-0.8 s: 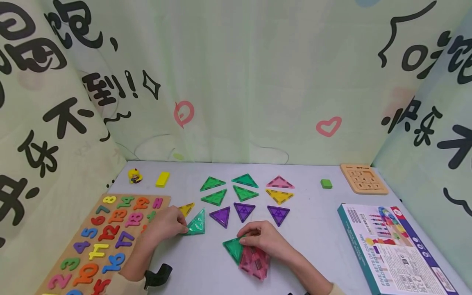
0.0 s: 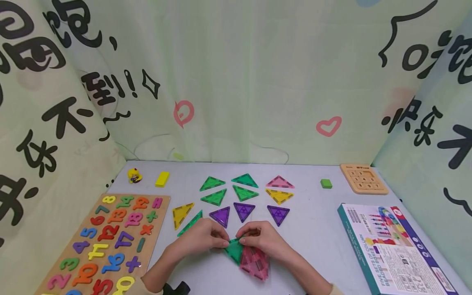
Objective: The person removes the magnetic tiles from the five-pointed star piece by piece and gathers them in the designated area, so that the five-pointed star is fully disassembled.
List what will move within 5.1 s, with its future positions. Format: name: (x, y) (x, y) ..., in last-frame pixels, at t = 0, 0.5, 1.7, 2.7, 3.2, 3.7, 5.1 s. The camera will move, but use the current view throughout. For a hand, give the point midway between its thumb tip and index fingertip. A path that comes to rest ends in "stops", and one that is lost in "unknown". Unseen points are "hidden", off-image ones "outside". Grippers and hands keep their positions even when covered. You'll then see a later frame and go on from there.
green triangular magnetic tile: (235, 250) (222, 235) hidden hidden hidden hidden (207, 243)
pink triangular magnetic tile: (261, 261) (261, 261) (262, 260) (264, 271) (265, 265) (308, 224) (314, 208)
left hand: (235, 241) (223, 231) (261, 246) (258, 244) (260, 253) (261, 253) (264, 241)
right hand: (244, 236) (246, 238) (264, 255) (262, 257) (261, 248) (302, 212) (265, 246)

